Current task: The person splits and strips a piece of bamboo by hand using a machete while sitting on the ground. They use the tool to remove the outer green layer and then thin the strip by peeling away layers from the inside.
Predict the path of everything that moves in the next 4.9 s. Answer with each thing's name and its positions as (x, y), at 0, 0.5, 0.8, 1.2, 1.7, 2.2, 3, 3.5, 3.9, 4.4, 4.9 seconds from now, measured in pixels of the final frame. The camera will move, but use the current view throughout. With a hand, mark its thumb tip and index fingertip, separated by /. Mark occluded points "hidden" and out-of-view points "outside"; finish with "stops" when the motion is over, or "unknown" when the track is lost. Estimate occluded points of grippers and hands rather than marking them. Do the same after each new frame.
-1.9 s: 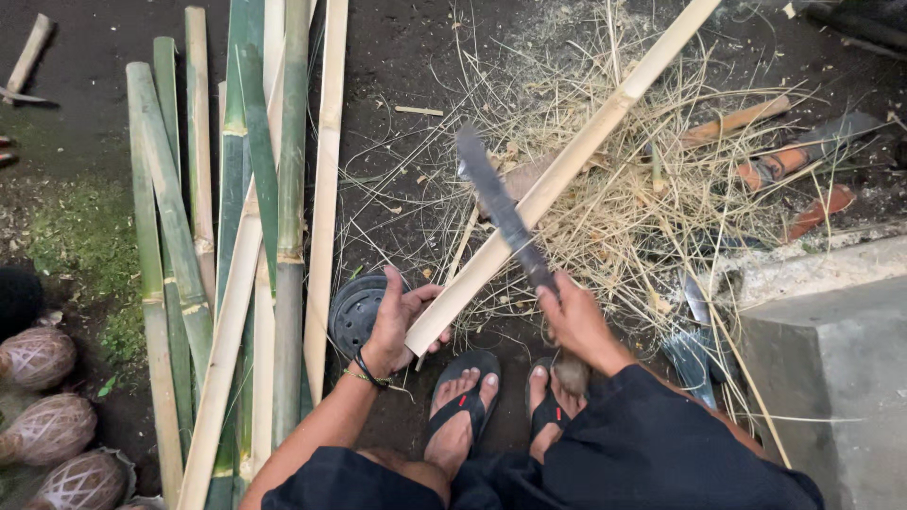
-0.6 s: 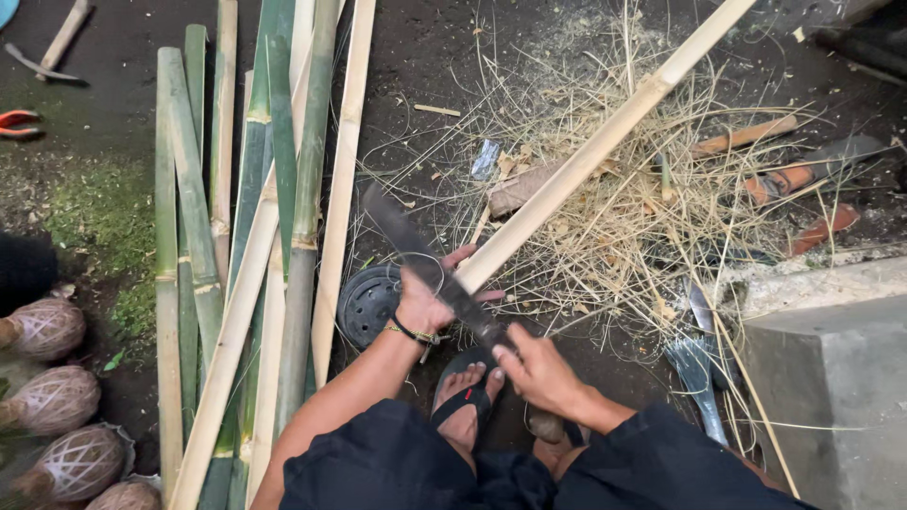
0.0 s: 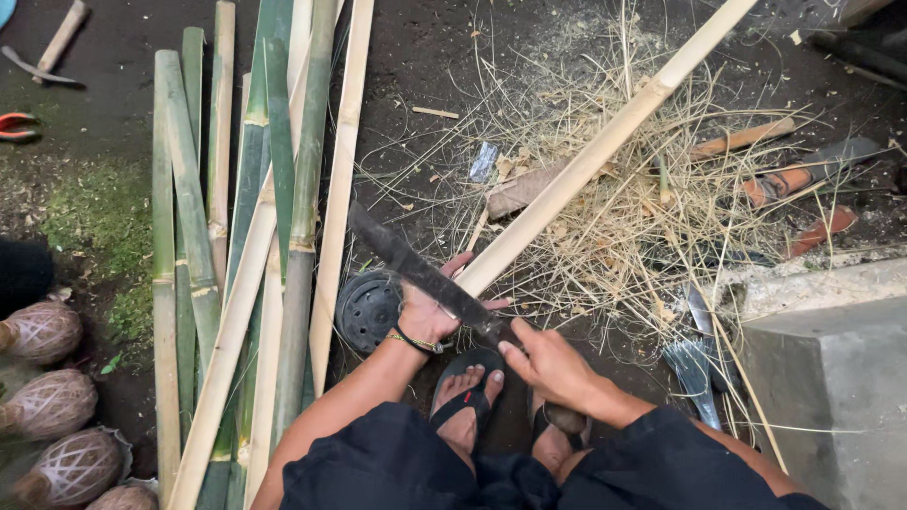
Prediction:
long split bamboo strip: (598, 150) (611, 146) (628, 135) (631, 122) (631, 118) (623, 110) (606, 125) (600, 128) (596, 136) (591, 138) (590, 132)
machete with dark blade and wooden handle: (453, 297) (476, 293) (608, 195) (666, 138) (679, 113) (669, 98) (597, 168) (452, 284) (479, 279) (430, 301) (426, 322)
left hand: (409, 249)/(471, 248) (431, 246)/(484, 252) (480, 276)/(510, 268) (486, 283)/(486, 252) (481, 289)/(483, 263) (473, 286)/(477, 258) (470, 294)/(465, 269) (401, 238)/(472, 268) (448, 255)/(468, 273) (456, 257)/(472, 250) (451, 258)/(472, 249)
right hand: (514, 333)/(527, 331) (523, 343)/(533, 347) (616, 257)/(617, 265) (669, 175)/(670, 184) (673, 143)/(671, 153) (665, 135)/(662, 145) (595, 217)/(594, 225) (521, 327)/(531, 325) (534, 334)/(542, 334) (504, 343)/(511, 333) (501, 347)/(514, 339)

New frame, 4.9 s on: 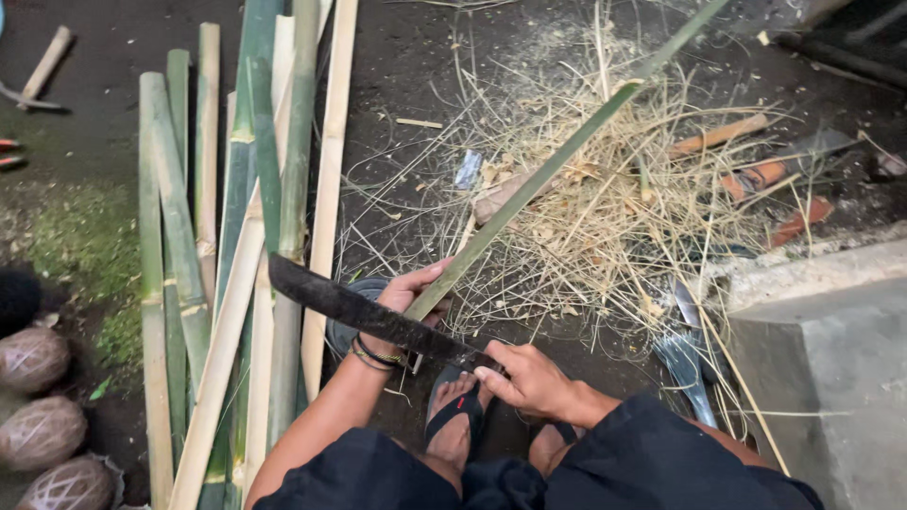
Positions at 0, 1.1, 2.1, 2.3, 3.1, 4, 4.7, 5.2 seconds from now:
long split bamboo strip: (571, 146) (616, 134) (602, 145) (595, 149) (591, 157) (590, 176) (588, 169) (559, 173)
machete with dark blade and wooden handle: (411, 334) (647, 132) (527, 218) (546, 216) (594, 179) (516, 255) (433, 323) (585, 236)
left hand: (436, 270)/(458, 262) (444, 306)/(459, 281) (442, 311)/(457, 286) (441, 313)/(456, 285) (437, 298)/(460, 280) (423, 282)/(465, 291) (422, 274)/(458, 280) (415, 302)/(428, 288)
right hand: (486, 359)/(499, 351) (652, 170)/(652, 178) (554, 259)/(559, 263) (557, 265)/(560, 271) (605, 231)/(607, 239) (529, 318)/(536, 323) (483, 366)/(496, 359) (565, 310)/(579, 306)

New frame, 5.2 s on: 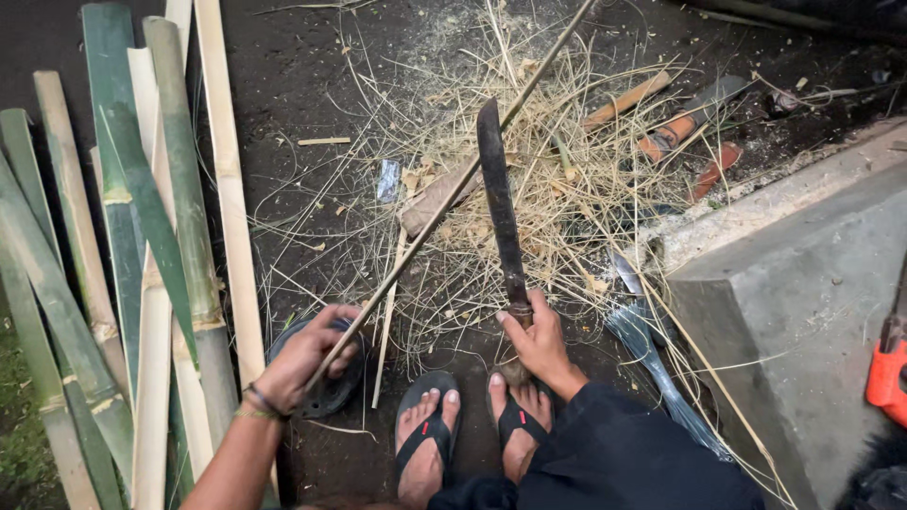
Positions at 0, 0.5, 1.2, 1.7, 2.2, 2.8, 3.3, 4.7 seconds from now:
long split bamboo strip: (468, 173) (435, 230) (471, 222) (457, 245) (452, 244) (445, 256) (428, 286) (397, 271)
machete with dark blade and wooden handle: (506, 234) (473, 259) (479, 241) (478, 237) (502, 198) (588, 111) (552, 157) (548, 173)
left hand: (344, 339)/(357, 320) (201, 390)/(191, 368) (426, 304)/(426, 264) (418, 331)/(427, 276) (408, 342)/(417, 287) (395, 348)/(408, 293) (371, 386)/(384, 338) (391, 299)/(373, 278)
right hand: (500, 313)/(514, 305) (501, 322)/(515, 310) (523, 298)/(531, 285) (545, 248)/(557, 244) (546, 209)/(555, 212) (597, 162)/(610, 160) (596, 183)/(605, 183) (567, 221)/(575, 220)

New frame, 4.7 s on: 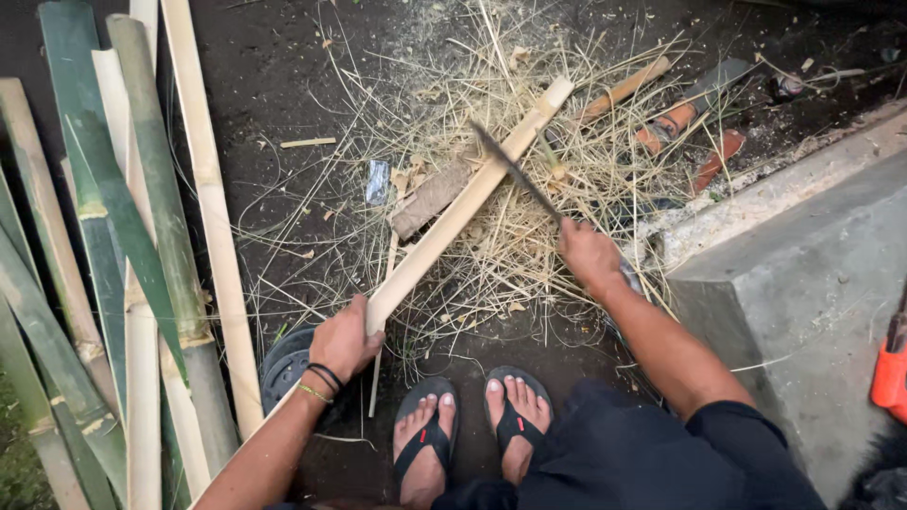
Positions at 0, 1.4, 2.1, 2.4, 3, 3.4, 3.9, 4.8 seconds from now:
long split bamboo strip: (385, 300) (383, 325) (389, 305) (389, 313) (385, 309) (378, 310) (384, 301) (388, 304)
machete with dark blade and wooden handle: (536, 193) (530, 207) (434, 289) (460, 259) (499, 196) (561, 157) (539, 206) (577, 156)
left hand: (380, 330)/(361, 309) (383, 358)/(367, 333) (384, 328)/(377, 319) (385, 328)/(379, 327) (398, 345)/(395, 344) (376, 328)/(371, 330) (381, 314)/(377, 314) (385, 311)/(378, 315)
right hand: (557, 240)/(565, 239) (567, 244)/(575, 241) (487, 323)/(491, 311) (507, 291)/(514, 279) (537, 243)/(548, 236) (591, 193)/(600, 190) (553, 237)/(558, 238) (590, 196)/(598, 196)

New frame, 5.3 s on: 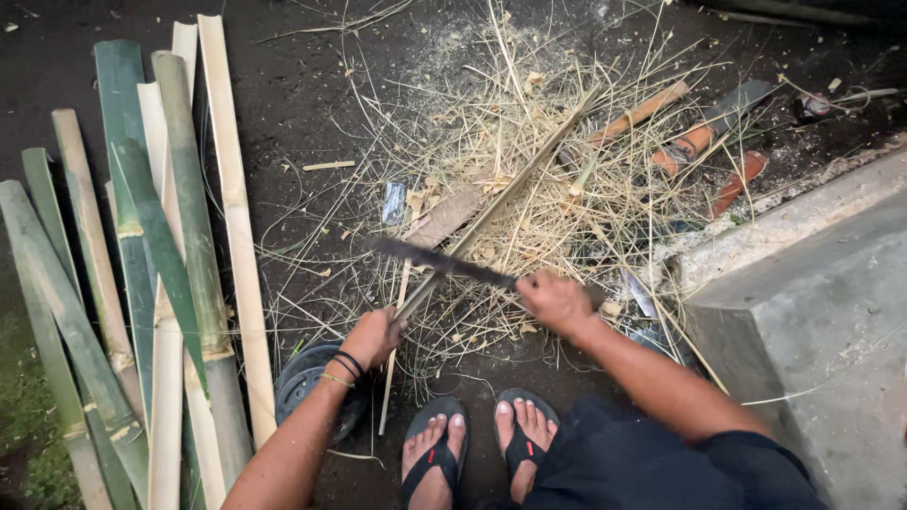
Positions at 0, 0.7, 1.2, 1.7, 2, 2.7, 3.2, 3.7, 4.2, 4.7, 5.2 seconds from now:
long split bamboo strip: (404, 312) (405, 316) (382, 330) (416, 318) (419, 322) (421, 329) (423, 335) (436, 317) (510, 315) (530, 285) (531, 301)
machete with dark blade and wooden handle: (482, 273) (615, 179) (513, 257) (449, 301) (448, 320) (475, 277) (499, 244) (644, 216) (647, 241) stops
left hand: (404, 320)/(397, 326) (404, 328)/(397, 332) (378, 373)/(371, 325) (413, 338)/(403, 344) (417, 339)/(408, 341) (422, 344)/(410, 350) (423, 348)/(409, 353) (409, 374)/(397, 387) (402, 449)/(406, 441) (585, 241)/(563, 187) (582, 198)/(575, 201)
right hand: (525, 291)/(531, 287) (613, 214)/(622, 211) (545, 300)/(554, 297) (511, 318)/(517, 310) (513, 339)/(519, 327) (519, 322)/(527, 313) (543, 289)/(553, 279) (642, 234)/(661, 226) (559, 261)/(557, 255) (526, 289)/(529, 273) (531, 291)/(538, 281)

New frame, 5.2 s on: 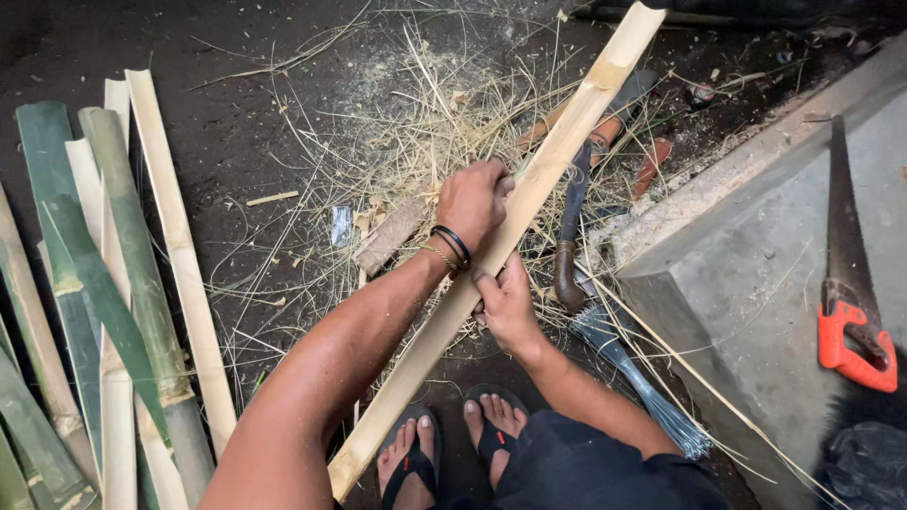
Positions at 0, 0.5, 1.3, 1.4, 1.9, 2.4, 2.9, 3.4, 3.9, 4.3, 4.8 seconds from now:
long split bamboo strip: (478, 280) (462, 291) (470, 290) (471, 292) (473, 294) (473, 298) (475, 297) (477, 292) (457, 291) (445, 301) (428, 282)
left hand: (507, 177)/(502, 181) (402, 176)/(401, 180) (470, 204)/(462, 209) (440, 166)/(431, 184) (496, 234)/(490, 236) (415, 156)/(410, 149) (532, 171)/(527, 173) (435, 264)/(436, 284) (425, 345)/(425, 353) (422, 336)/(419, 346) (423, 285)/(422, 292)
right hand: (476, 270)/(482, 260) (474, 270)/(477, 260) (482, 270)/(484, 262) (484, 271)/(486, 264) (482, 277)/(485, 254) (487, 279)/(490, 272) (481, 284)/(485, 274) (504, 258)/(498, 253) (535, 221)/(510, 221) (534, 223)/(524, 218) (445, 309)/(439, 303)

